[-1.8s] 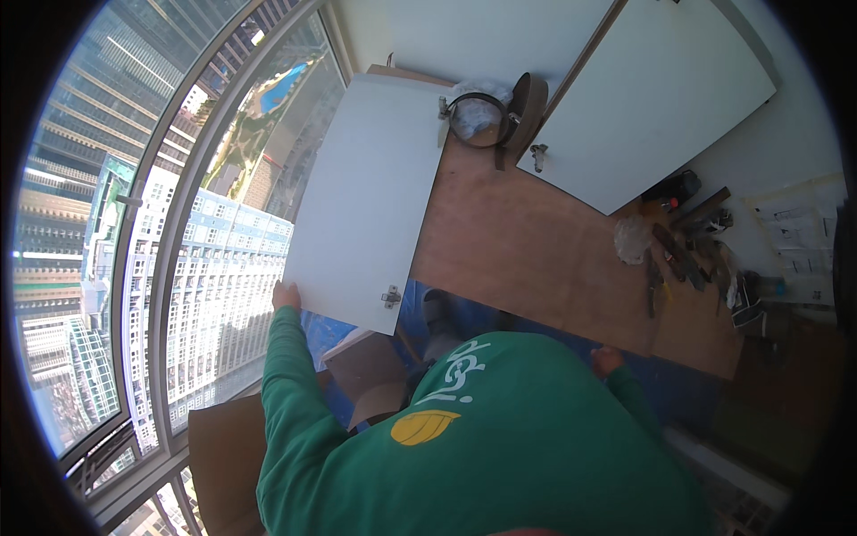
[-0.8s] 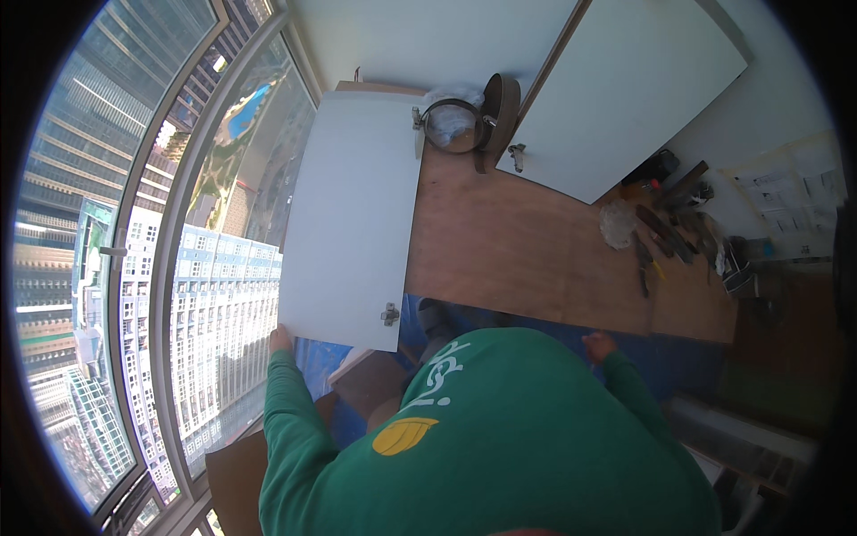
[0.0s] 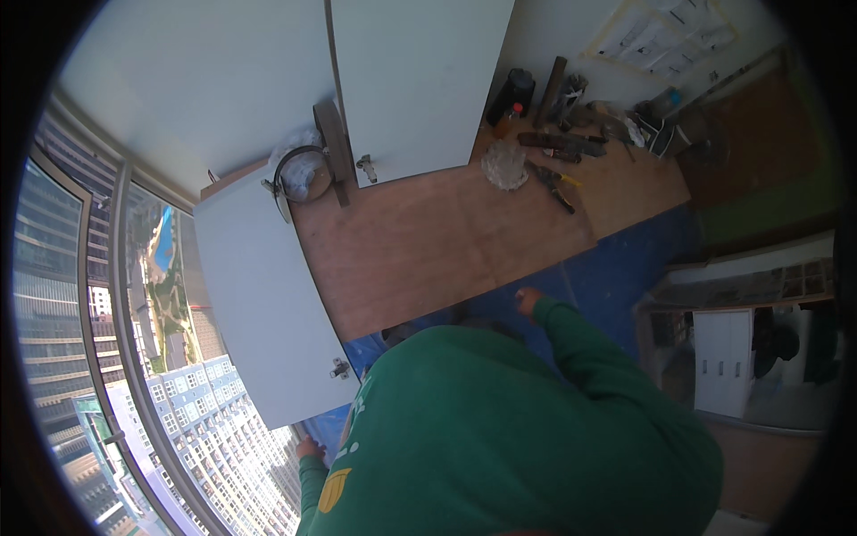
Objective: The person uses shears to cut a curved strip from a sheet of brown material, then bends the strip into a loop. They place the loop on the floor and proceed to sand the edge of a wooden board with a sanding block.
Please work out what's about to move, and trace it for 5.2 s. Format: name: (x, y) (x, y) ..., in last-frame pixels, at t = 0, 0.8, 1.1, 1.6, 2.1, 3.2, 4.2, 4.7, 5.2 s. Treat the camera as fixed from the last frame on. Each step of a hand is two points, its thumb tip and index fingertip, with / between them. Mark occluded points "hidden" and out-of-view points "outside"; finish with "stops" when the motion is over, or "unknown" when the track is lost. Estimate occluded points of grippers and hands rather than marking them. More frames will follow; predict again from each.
white and brown cabinet door with hinges: (268, 295) (276, 301) (278, 297) (278, 302) (286, 299) (316, 228) (489, 203) (487, 217) (493, 251)
left hand: (324, 440)/(310, 433) (263, 401)/(256, 411) (264, 386)/(259, 399) (268, 399)/(266, 415) (297, 402)/(295, 429) (429, 324)/(410, 332) (514, 227)/(494, 211) (508, 234)/(493, 221) (502, 261)/(489, 251)
right hand: (511, 307)/(515, 299) (525, 299)/(529, 296) (524, 282)/(529, 279) (518, 283)/(520, 277) (371, 289)/(375, 286) (250, 192)/(254, 180) (542, 207)/(527, 194) (538, 218)/(526, 210) (564, 237)/(556, 219)

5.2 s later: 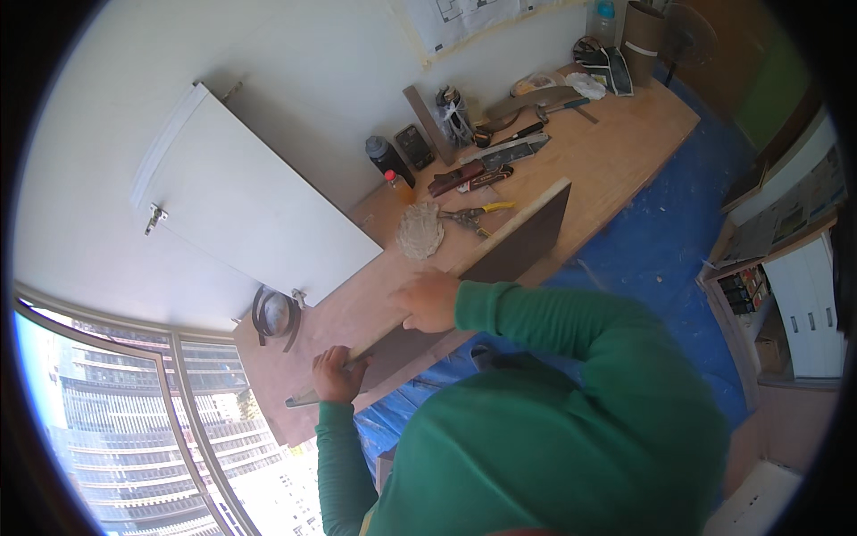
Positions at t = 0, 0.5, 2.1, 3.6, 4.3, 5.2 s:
white and brown cabinet door with hinges: (435, 322) (440, 307) (472, 324) (461, 311) (462, 305) (472, 309)
black-faced wooden sanding block: (514, 151) (514, 151) (532, 152) (531, 186) (536, 177) (566, 137)
left hand: (369, 361)/(348, 359) (346, 341)/(340, 340) (337, 356)/(329, 357) (326, 358)/(317, 363) stops
right hand: (413, 323)/(405, 304) (488, 289)/(456, 255) (537, 159)/(531, 147) (550, 203)/(519, 188) (558, 198)/(525, 188) (587, 156)/(554, 140)

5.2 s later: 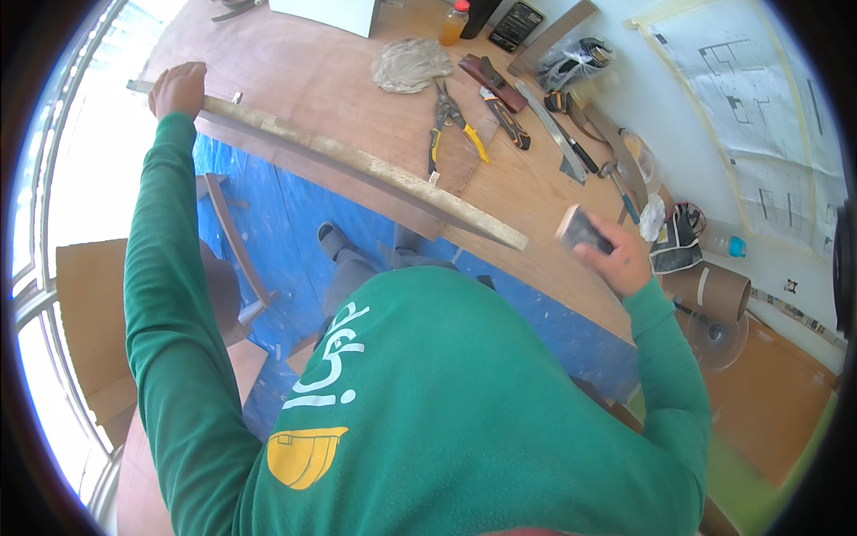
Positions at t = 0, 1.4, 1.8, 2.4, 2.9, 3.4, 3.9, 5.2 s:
white and brown cabinet door with hinges: (341, 167) (327, 181) (317, 174) (319, 185) (315, 171) (311, 161) (318, 159) (261, 155)
black-faced wooden sanding block: (587, 239) (561, 245) (531, 219) (533, 208) (533, 208) (533, 208) (533, 208) hidden
reddish wooden hand plane: (493, 82) (493, 82) (493, 82) (493, 82) (493, 82) (487, 79) (498, 81) (329, 149)
left hand: (197, 70)/(197, 67) (183, 72)/(183, 70) (184, 76)/(185, 75) (182, 92)/(189, 83) (196, 84)/(200, 82) (200, 88)/(203, 82) (202, 83)/(204, 77) (222, 112)/(198, 89)
right hand: (569, 260)/(579, 205) (518, 245)/(546, 197) (512, 218)/(531, 201) (513, 148)/(530, 133) (501, 106)/(511, 90) (505, 105)/(516, 90) (505, 104)/(518, 92) (438, 177)/(435, 145)

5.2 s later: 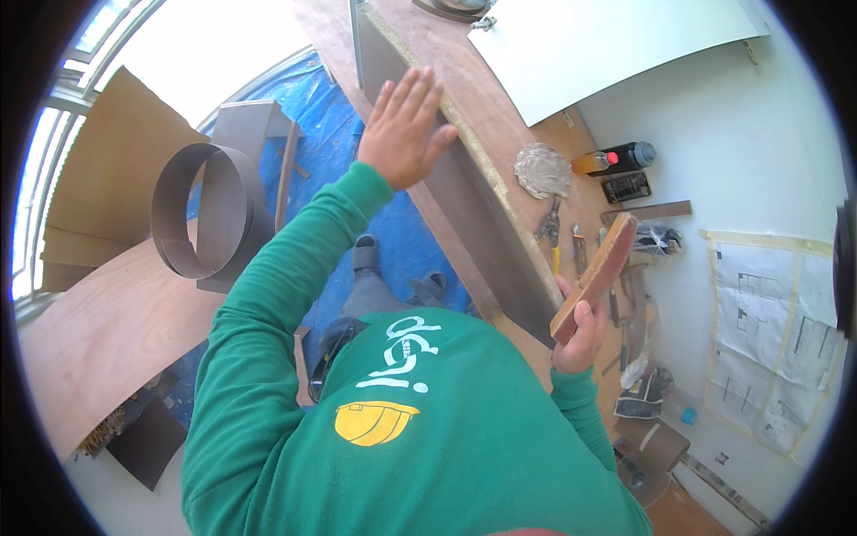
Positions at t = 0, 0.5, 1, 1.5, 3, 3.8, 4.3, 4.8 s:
white and brown cabinet door with hinges: (466, 194) (462, 194) (448, 178) (432, 163) (465, 183) (468, 179) (481, 180) (484, 186)
reddish wooden hand plane: (595, 277) (591, 281) (587, 281) (592, 272) (417, 95) (376, 27) (436, 111) (411, 68)
left hand: (451, 126)/(438, 81) (455, 147)/(457, 106) (393, 38)/(389, 12) (341, 7)/(368, 14) (362, 10)/(373, 17) (380, 11)/(384, 12) (380, 19)/(382, 15) (368, 13)/(372, 13)
right hand: (586, 305)/(579, 276) (582, 308)/(580, 273) (580, 308)/(576, 284) (593, 298)/(590, 281) (452, 158)/(481, 125) (360, 31)/(399, 22) (458, 152)/(493, 132) (414, 88)/(450, 67)

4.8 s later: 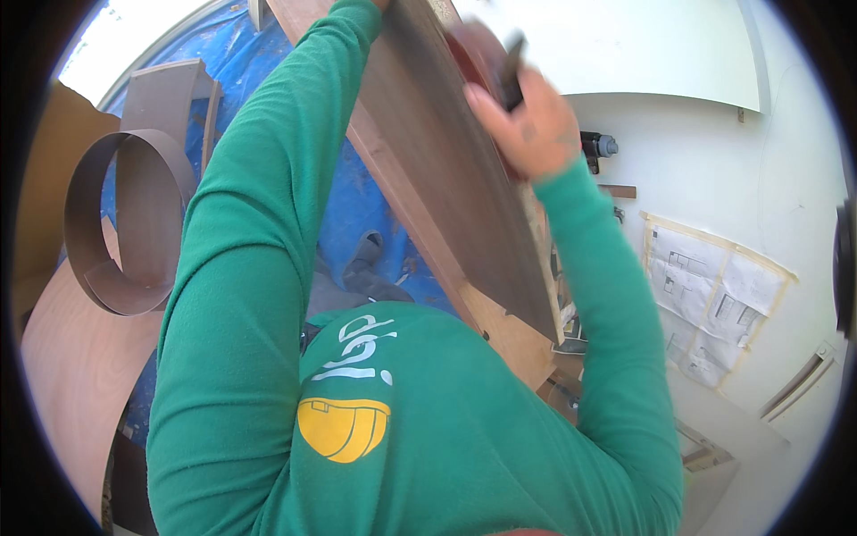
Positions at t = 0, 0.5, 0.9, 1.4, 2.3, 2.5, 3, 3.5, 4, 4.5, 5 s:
reddish wooden hand plane: (493, 87) (472, 39) (542, 179) (466, 44) (480, 56) (534, 179) (508, 113) (483, 75) (541, 188) (555, 249) (487, 96)
right hand: (470, 99)/(505, 77) (451, 61)/(490, 52) (521, 188)/(548, 160) outside (457, 61)/(493, 42) (510, 181)/(543, 171) (482, 126)/(518, 109) (441, 33)/(484, 27) (523, 206)/(552, 186) (534, 256)/(561, 241) (446, 23)/(489, 23)

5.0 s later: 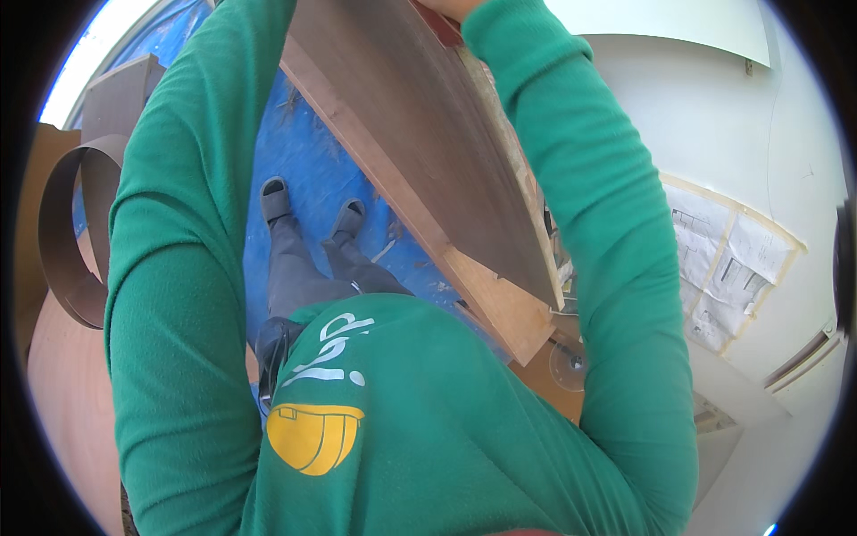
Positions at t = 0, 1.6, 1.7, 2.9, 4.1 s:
white and brown cabinet door with hinges: (435, 141) (425, 130) (425, 129) (423, 111) (416, 115)
reddish wooden hand plane: (439, 24) (532, 203) (534, 206) (531, 188) (549, 243)
right hand: outside (506, 206)/(539, 183) (511, 223)/(542, 201) (510, 210)/(542, 185) (538, 260)/(557, 249)

